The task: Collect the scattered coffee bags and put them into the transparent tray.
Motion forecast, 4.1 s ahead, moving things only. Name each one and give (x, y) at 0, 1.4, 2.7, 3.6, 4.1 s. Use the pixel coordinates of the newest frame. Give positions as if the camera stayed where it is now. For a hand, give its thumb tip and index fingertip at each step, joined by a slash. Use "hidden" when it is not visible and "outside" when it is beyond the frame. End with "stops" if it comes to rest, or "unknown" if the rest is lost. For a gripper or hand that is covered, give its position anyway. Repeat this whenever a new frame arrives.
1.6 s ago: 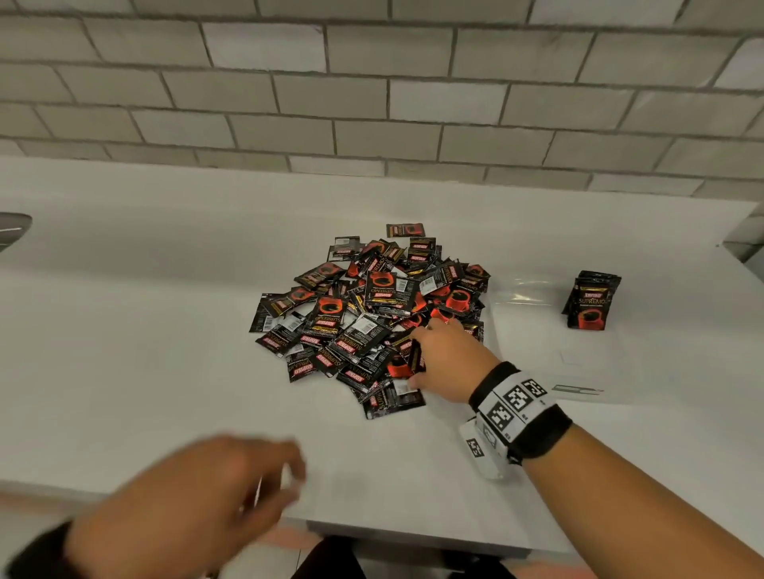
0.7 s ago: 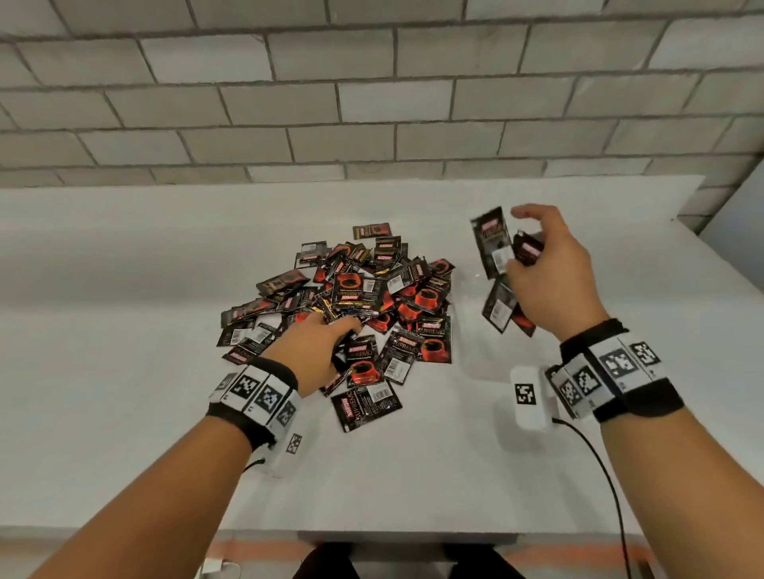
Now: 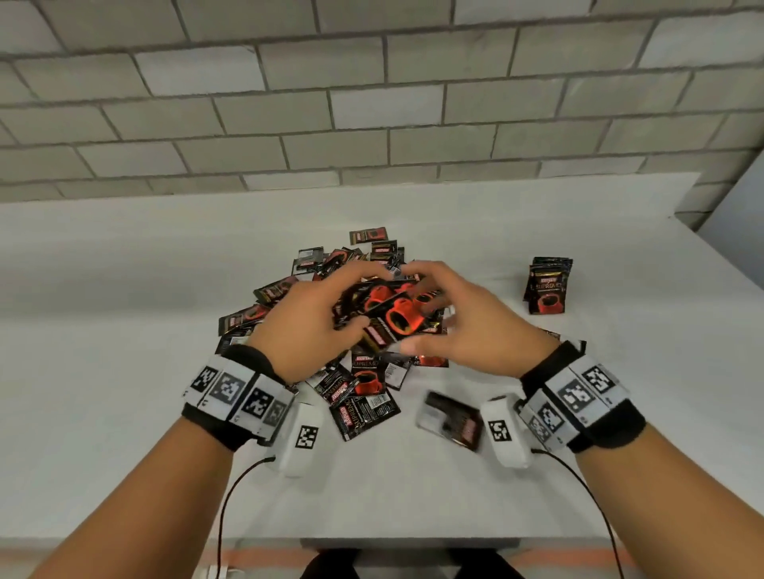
bunch of black and red coffee bags: (392, 313) (508, 331) (508, 331) hidden hidden
black coffee bag: (451, 420) (546, 514) hidden hidden hidden
small stack of coffee bags: hidden (370, 372) (380, 315) hidden hidden
bunch of black and red coffee bags: hidden hidden hidden (394, 295) (380, 301)
left hand: (365, 318)/(389, 270) (354, 386)/(378, 361) (374, 328)/(368, 287) (287, 411)/(280, 321) (293, 380)/(276, 340)
right hand: (399, 344)/(401, 269) (585, 564)/(535, 488) (409, 331)/(381, 305) (394, 314)/(401, 291) (388, 330)/(393, 303)

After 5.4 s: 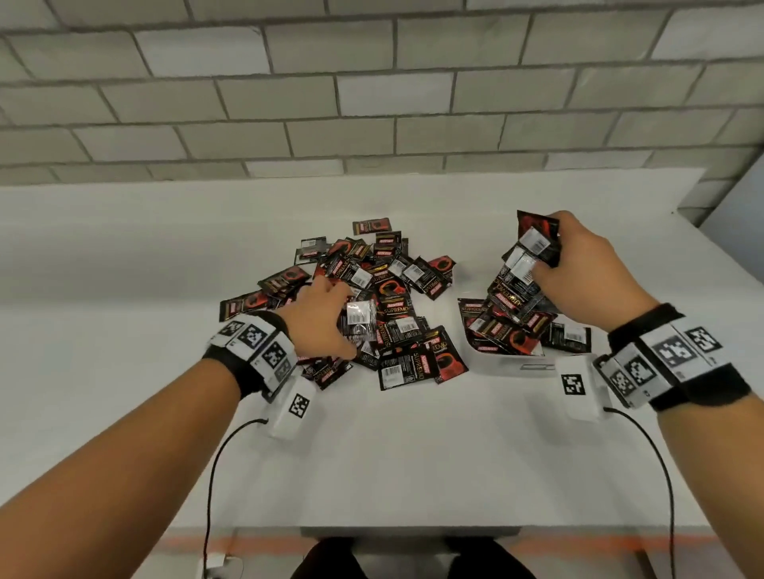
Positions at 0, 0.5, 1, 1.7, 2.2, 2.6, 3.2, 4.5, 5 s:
bunch of black and red coffee bags: (528, 257) (534, 255) (502, 306) (509, 325) hidden hidden hidden hidden hidden
bunch of black and red coffee bags: (356, 316) (362, 330) (364, 324) (415, 218) (510, 318) (522, 328) stops
bunch of black and red coffee bags: hidden hidden hidden hidden hidden hidden hidden (344, 332) (269, 293)
bunch of black and red coffee bags: hidden hidden hidden hidden hidden hidden (394, 381) (390, 378) (372, 354)
left hand: (357, 358)/(348, 303) (358, 377)/(370, 290) (351, 345)/(363, 293) (416, 254)/(413, 208) (519, 334)/(519, 266) (357, 337)/(366, 289) (312, 351)/(328, 314) (337, 341)/(325, 327) (257, 294)/(267, 285)
right hand: (540, 263)/(540, 233) (547, 263)/(545, 230) (503, 306)/(509, 278) (512, 280)/(512, 258) (540, 292)/(535, 291) (422, 344)/(419, 334) (385, 347)/(399, 323) (406, 402)/(403, 361) (393, 365)/(384, 342)

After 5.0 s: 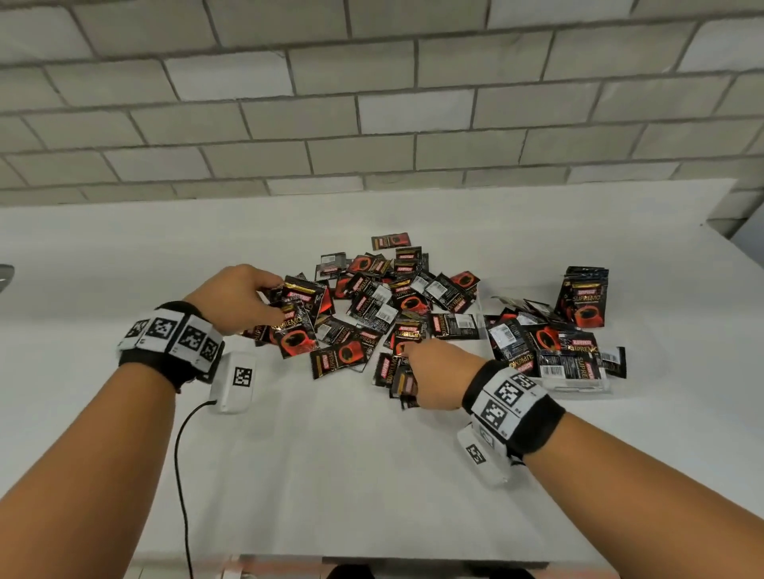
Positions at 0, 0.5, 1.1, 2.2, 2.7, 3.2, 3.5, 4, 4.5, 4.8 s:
bunch of black and red coffee bags: (294, 313) (354, 363) (336, 291) hidden hidden hidden hidden hidden hidden hidden
bunch of black and red coffee bags: (398, 375) (390, 363) (408, 363) (515, 324) (540, 330) hidden hidden hidden hidden hidden
bunch of black and red coffee bags: hidden hidden hidden (361, 349) (359, 357) (357, 376) (332, 370) (282, 331) (301, 294) (324, 304)
bunch of black and red coffee bags: hidden hidden hidden hidden hidden (408, 363) (403, 374) (407, 363) (364, 327) (365, 330)
left hand: (282, 314)/(292, 305) (342, 380)/(350, 351) (326, 294)/(324, 289) (398, 309)/(401, 293) (349, 369)/(362, 337) (347, 394)/(346, 361) (321, 381)/(326, 347) (276, 335)/(277, 321) (299, 312)/(299, 286) (323, 319)/(319, 292)
right hand: (419, 387)/(409, 361) (409, 379)/(405, 347) (423, 385)/(418, 355) (497, 342)/(519, 316) (435, 338)/(422, 325) (436, 337)/(436, 327) (406, 361)/(408, 359) (407, 365)/(418, 358) (369, 335)/(374, 314) (379, 331)/(380, 315)

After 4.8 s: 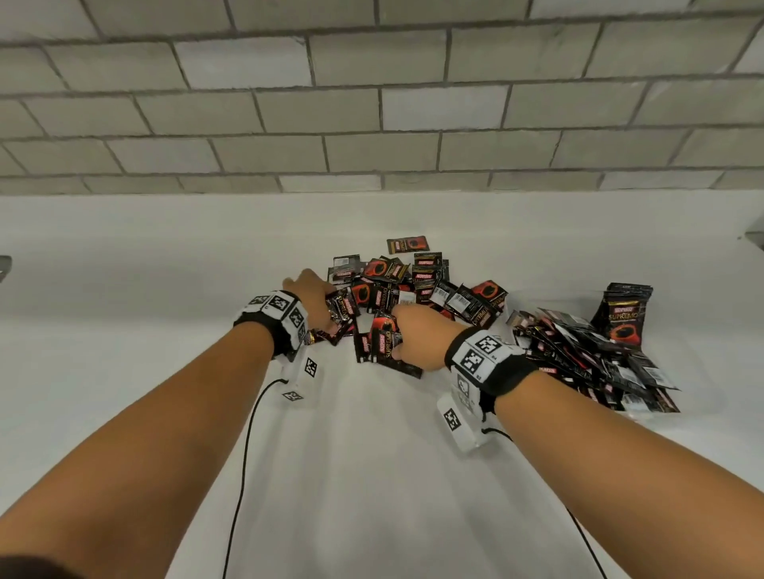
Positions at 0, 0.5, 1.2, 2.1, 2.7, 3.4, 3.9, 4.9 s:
bunch of black and red coffee bags: (339, 313) (338, 319) (389, 322) (510, 270) (568, 328) hidden hidden hidden
bunch of black and red coffee bags: (382, 343) (384, 357) (392, 390) (597, 311) (605, 339) (569, 343) hidden hidden
bunch of black and red coffee bags: hidden hidden hidden hidden hidden (383, 356) (387, 353) (374, 331)
left hand: (337, 328)/(332, 298) (330, 334)/(344, 301) (394, 326)/(386, 281) (512, 282)/(494, 256) (585, 330)/(536, 295) (579, 433)/(569, 383) (375, 372)/(374, 328) (367, 343)/(380, 307)
right hand: (397, 345)/(398, 327) (400, 362)/(396, 336) (415, 380)/(404, 380) (578, 320)/(608, 295) (601, 338)/(610, 314) (581, 318)/(583, 308) (467, 282)/(475, 287) (430, 315)/(445, 317)

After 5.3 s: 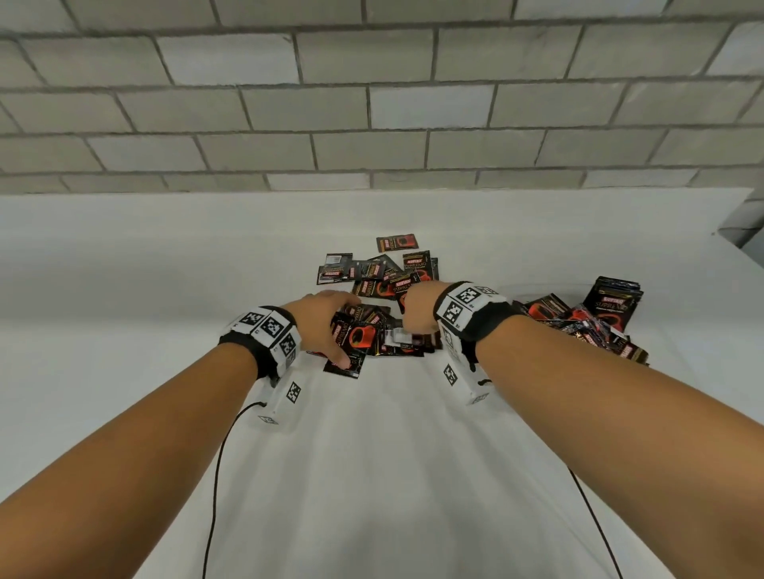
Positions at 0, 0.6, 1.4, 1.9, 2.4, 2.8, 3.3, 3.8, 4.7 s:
bunch of black and red coffee bags: (353, 339) (344, 323) (348, 366) (343, 370) (348, 371) (375, 326) (574, 320) (579, 316) hidden
bunch of black and red coffee bags: hidden (408, 293) (406, 328) (382, 338) (531, 265) (534, 306) hidden hidden hidden
left hand: (344, 368)/(355, 303) (341, 333)/(333, 300) (358, 364)/(338, 315) (350, 374)/(332, 348) (349, 375)/(349, 332) (375, 331)/(384, 300) (558, 334)/(552, 287) (567, 331)/(559, 277) (388, 319)/(385, 280)
right hand: (410, 309)/(424, 317) (423, 299)/(430, 309) (413, 335)/(415, 314) (384, 355)/(400, 335) (524, 285)/(541, 261) (544, 302)/(572, 279) (580, 394)/(589, 373) (571, 376)/(580, 368) (502, 298)/(495, 280)

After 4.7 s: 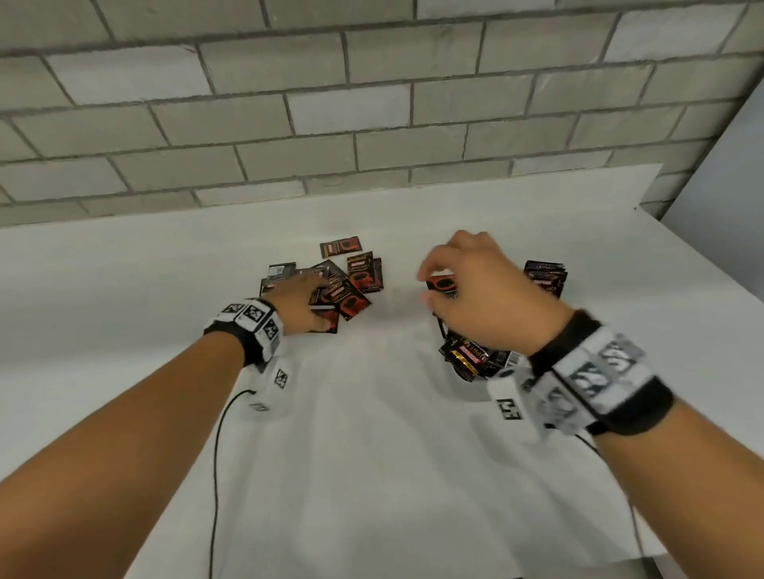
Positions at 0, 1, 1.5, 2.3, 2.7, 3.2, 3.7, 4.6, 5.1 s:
red and black coffee bag: (340, 246) (340, 246) (343, 245) (343, 290) hidden hidden hidden hidden hidden
bunch of black and red coffee bags: (313, 286) (318, 277) (328, 289) (324, 313) (274, 338) (286, 339) (264, 330) (272, 352) (320, 373)
bunch of black and red coffee bags: (364, 271) (361, 269) (363, 298) (362, 300) (347, 312) (362, 313) (314, 325) (348, 307) (336, 343)
left hand: (330, 326)/(326, 287) (332, 304)/(336, 277) (332, 283)/(343, 268) (320, 311)/(339, 295) (278, 337)/(270, 289) (266, 364)/(290, 308) (259, 361)/(243, 329) (261, 375)/(256, 351) (312, 401)/(308, 348)
right hand: (422, 294)/(415, 278) (344, 316)/(346, 273) (344, 339)/(348, 324) (351, 342)/(343, 325) (355, 307)/(368, 294) (366, 303)/(374, 309) (313, 324)/(322, 329) (344, 320)/(362, 303) (338, 359)/(342, 360)

